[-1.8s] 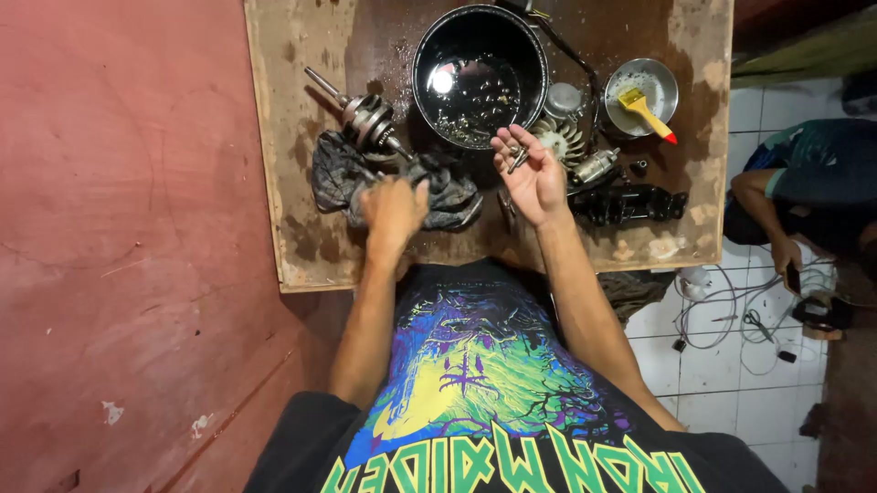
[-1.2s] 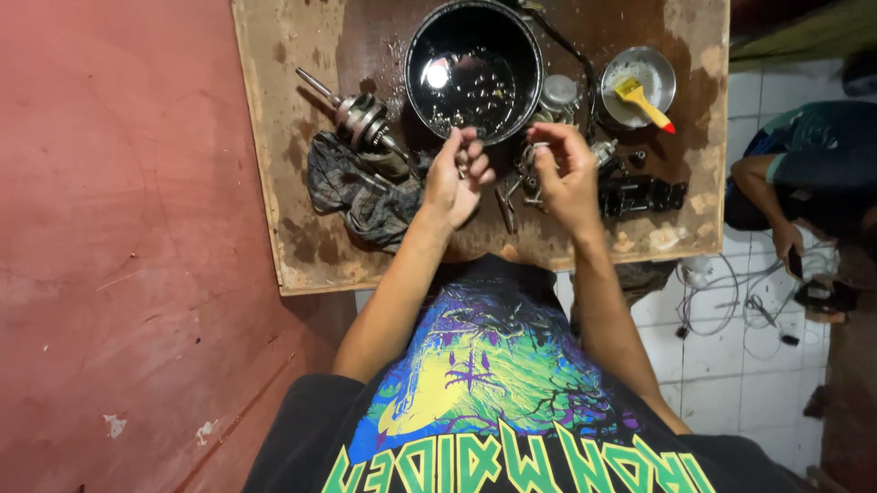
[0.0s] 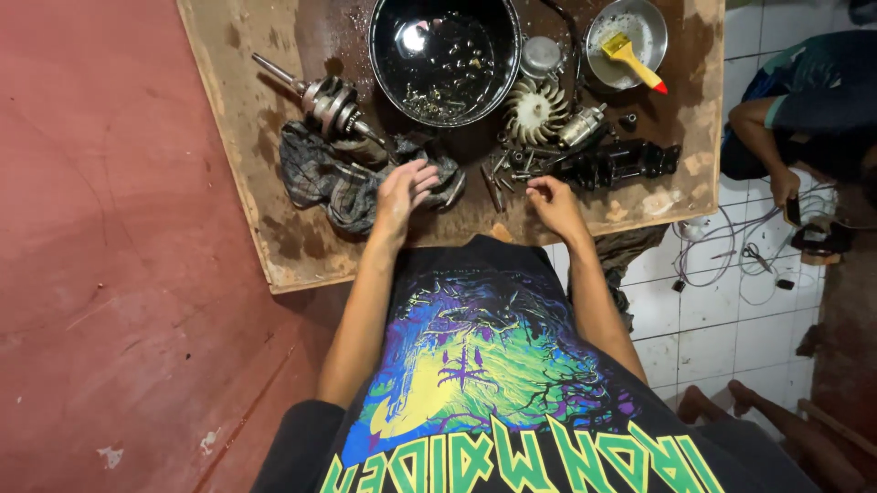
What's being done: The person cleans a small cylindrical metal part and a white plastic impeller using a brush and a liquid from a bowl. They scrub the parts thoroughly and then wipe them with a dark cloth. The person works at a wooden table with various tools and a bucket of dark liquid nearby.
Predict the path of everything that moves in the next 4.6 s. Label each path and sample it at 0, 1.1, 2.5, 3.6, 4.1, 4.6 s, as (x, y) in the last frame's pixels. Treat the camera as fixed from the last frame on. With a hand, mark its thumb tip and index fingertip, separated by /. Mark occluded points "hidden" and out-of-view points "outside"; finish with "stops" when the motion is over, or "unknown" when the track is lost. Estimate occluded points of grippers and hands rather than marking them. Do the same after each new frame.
yellow brush with red tip: (632, 62) (631, 42) (675, 42) (677, 32) (668, 34) (687, 34)
round silver metal cover: (541, 56) (541, 56) (541, 56) (544, 59) (478, 109) (430, 148)
left hand: (410, 167)/(426, 162) (372, 208)/(372, 202) (456, 173)/(448, 167) (529, 62)/(553, 26) (446, 72)/(491, 87) (368, 131)/(440, 119)
right hand: (528, 192)/(529, 186) (629, 38)/(642, 41) (652, 42)/(649, 47) (651, 46)/(643, 52) (635, 40)/(644, 37) (689, 27)/(678, 31)

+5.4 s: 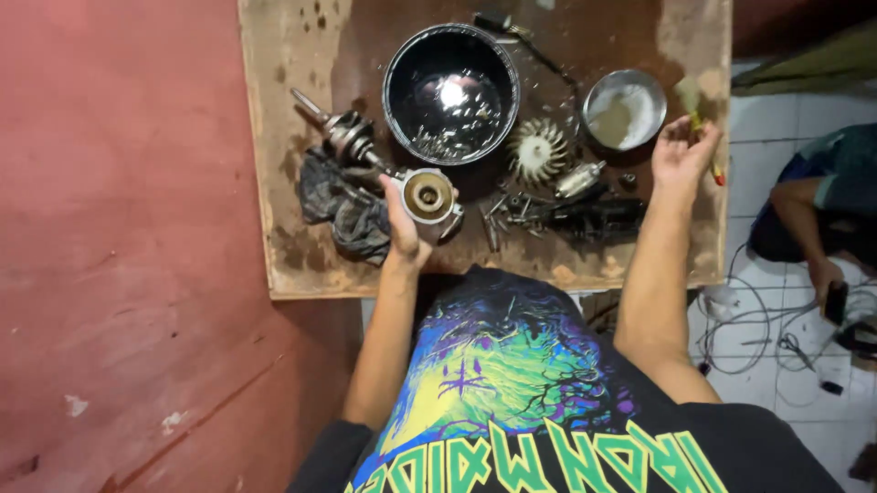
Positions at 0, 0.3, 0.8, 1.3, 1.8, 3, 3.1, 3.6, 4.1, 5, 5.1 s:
yellow brush with red tip: (702, 130) (633, 132) (487, 165) (506, 141) (528, 118) (503, 143) (489, 166) (480, 186) (497, 177) (499, 152) (514, 116)
round silver metal cover: (428, 196) (443, 174) (438, 148) (448, 153) (447, 163) (441, 162) (429, 156) (435, 162) (439, 169) (462, 185) (464, 180)
left hand: (380, 178)/(435, 175) (396, 155)/(452, 155) (389, 137)/(432, 125) (405, 130)/(458, 128) (401, 138)/(453, 139) (401, 155)/(433, 137) (388, 151)/(425, 138) (390, 147)/(436, 154) (394, 145)/(449, 149) (428, 155)/(465, 157) (433, 155)/(465, 151)
right hand: (711, 117)/(702, 119) (624, 121)/(628, 105) (461, 162)/(461, 152) (476, 134)/(477, 122) (499, 110)/(499, 100) (473, 133)/(472, 122) (455, 163)/(450, 150) (445, 178)/(445, 164) (472, 174)/(469, 163) (465, 151)/(461, 144) (484, 108)/(481, 104)

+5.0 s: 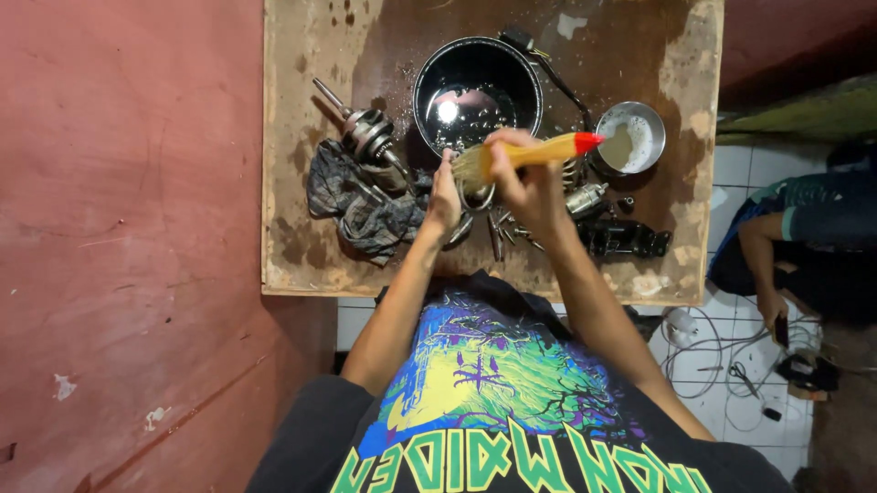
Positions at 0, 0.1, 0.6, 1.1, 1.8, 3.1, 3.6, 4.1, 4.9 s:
yellow brush with red tip: (528, 153) (543, 121) (532, 150) (534, 160) (551, 155) (505, 229) (495, 203) (556, 149) (548, 187)
round silver metal cover: (473, 188) (475, 183) (471, 186) (470, 189) (459, 183) (450, 173) (449, 173) (458, 175) (460, 171)
left hand: (442, 155)/(477, 162) (448, 155)/(478, 155) (449, 161)/(473, 164) (444, 163)/(470, 166) (426, 155)/(469, 154) (418, 158)/(458, 158) (421, 161)/(454, 158) (433, 154)/(469, 159) (444, 157)/(453, 149)
right hand: (496, 149)/(490, 143) (516, 110)/(511, 106) (501, 141)/(494, 139) (508, 148)/(501, 141) (509, 153)/(503, 128) (472, 215)/(472, 207) (472, 189)/(472, 184) (526, 132)/(522, 121) (522, 182)/(506, 186)

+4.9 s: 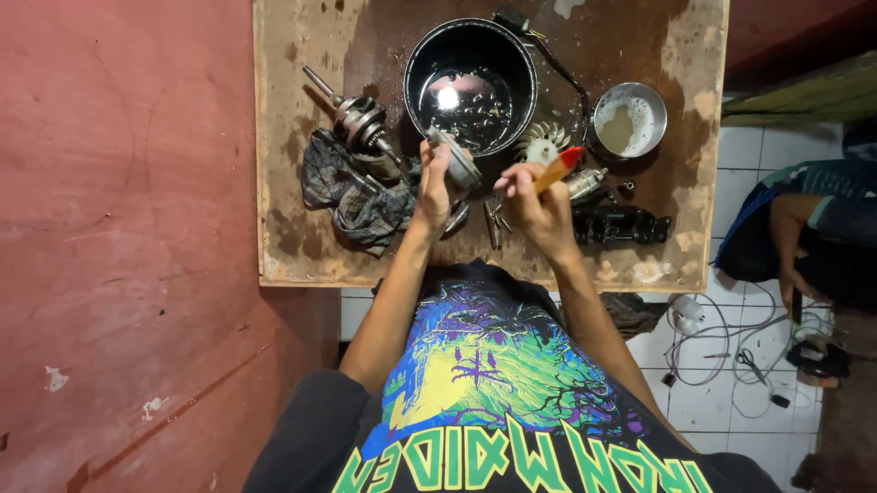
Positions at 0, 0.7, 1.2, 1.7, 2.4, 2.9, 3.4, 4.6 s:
yellow brush with red tip: (545, 178) (521, 178) (548, 155) (541, 186) (567, 152) (566, 119) (543, 161) (561, 111)
round silver metal cover: (456, 163) (454, 165) (453, 173) (454, 175) (459, 178) (465, 184) (460, 182) (468, 160)
left hand: (440, 148)/(449, 140) (440, 152)/(443, 149) (434, 147)/(455, 160) (427, 146)/(439, 172) (438, 152)/(441, 155) (455, 167)/(453, 163) (443, 168)/(445, 166) (447, 137)/(449, 134)
right hand: (520, 173)/(503, 178) (488, 176)/(489, 178) (568, 142)/(532, 130) (501, 197)/(500, 186) (525, 144)/(521, 142) (528, 117)/(519, 123) (504, 161)/(499, 164) (521, 124)/(517, 126)

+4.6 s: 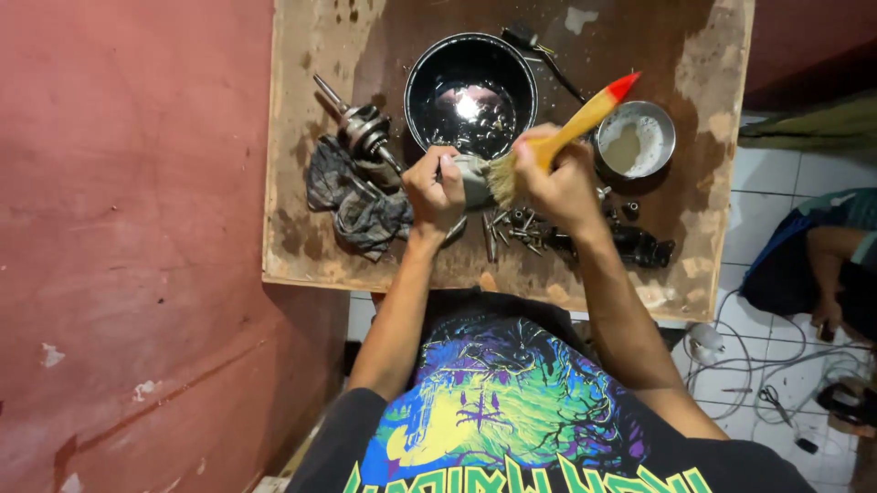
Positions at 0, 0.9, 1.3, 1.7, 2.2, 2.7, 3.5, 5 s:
yellow brush with red tip: (562, 137) (626, 147) (649, 142) (671, 142) (697, 160) (666, 145) (527, 195) (559, 146)
round silver metal cover: (470, 179) (458, 176) (454, 166) (459, 166) (461, 169) (469, 169) (481, 153) (476, 177)
left hand: (449, 157)/(454, 154) (428, 147)/(442, 157) (427, 150)/(446, 150) (427, 145)/(472, 143) (429, 147)/(466, 129) (434, 143)/(472, 139) (439, 129)/(483, 129) (445, 136)/(498, 144)
right hand: (521, 148)/(518, 149) (593, 138)/(590, 140) (637, 146)/(653, 142) (666, 133)/(676, 124) (691, 144)/(690, 142) (649, 128)/(647, 126) (490, 187)/(489, 174) (516, 147)/(512, 134)

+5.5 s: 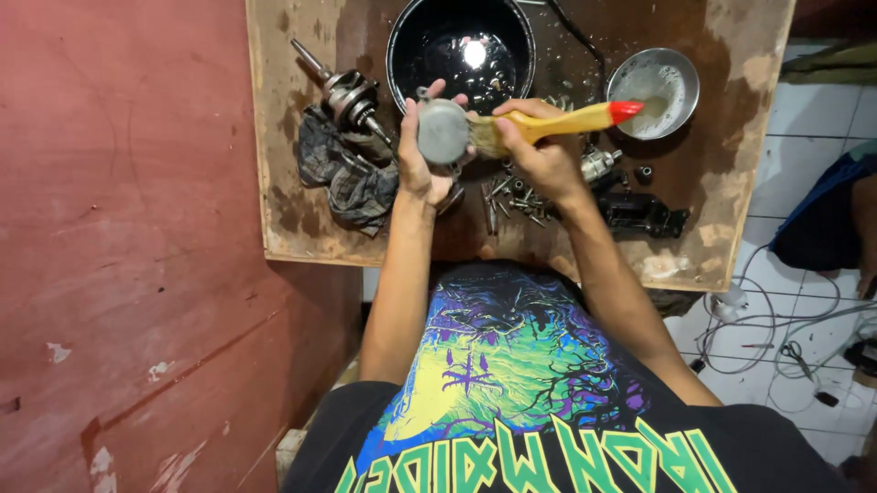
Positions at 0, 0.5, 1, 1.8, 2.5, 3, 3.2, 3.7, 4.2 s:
yellow brush with red tip: (554, 125) (513, 176) (516, 173) (522, 132) (580, 107) (585, 126) (538, 132) (563, 132) (556, 148)
round silver metal cover: (443, 133) (434, 132) (436, 141) (458, 132) (455, 151) (460, 144) (453, 149) (447, 146) (456, 143)
left hand: (403, 102)/(441, 83) (407, 111)/(434, 100) (412, 127)/(440, 111) (425, 122)/(424, 89) (430, 126)/(451, 132) (438, 145)/(440, 134) (436, 146)/(431, 137) (429, 143)/(442, 109) (426, 131)/(448, 114)
right hand: (501, 124)/(500, 114) (471, 171)/(471, 158) (469, 177)/(465, 160) (486, 145)/(480, 134) (539, 100)/(530, 93) (539, 112)/(535, 105) (498, 129)/(498, 124) (517, 113)/(517, 107) (496, 129)/(500, 118)

